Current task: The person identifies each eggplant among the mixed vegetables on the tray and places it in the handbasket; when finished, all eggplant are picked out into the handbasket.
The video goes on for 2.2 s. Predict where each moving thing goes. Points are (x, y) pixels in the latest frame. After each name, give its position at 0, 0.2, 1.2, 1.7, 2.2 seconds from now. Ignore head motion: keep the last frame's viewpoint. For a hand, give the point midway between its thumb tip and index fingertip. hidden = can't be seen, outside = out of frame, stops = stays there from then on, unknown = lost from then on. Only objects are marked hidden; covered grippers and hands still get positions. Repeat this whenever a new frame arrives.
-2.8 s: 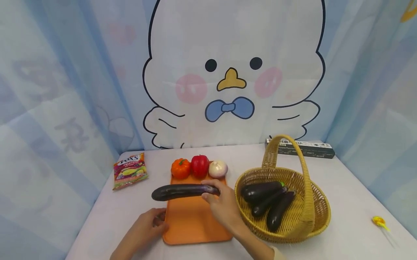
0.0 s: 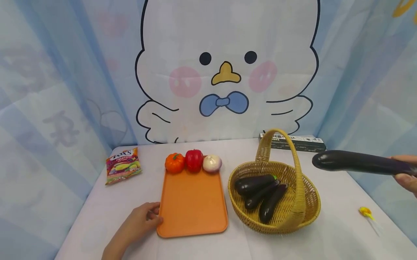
long purple eggplant: hidden (350, 161) (271, 183) (267, 189) hidden

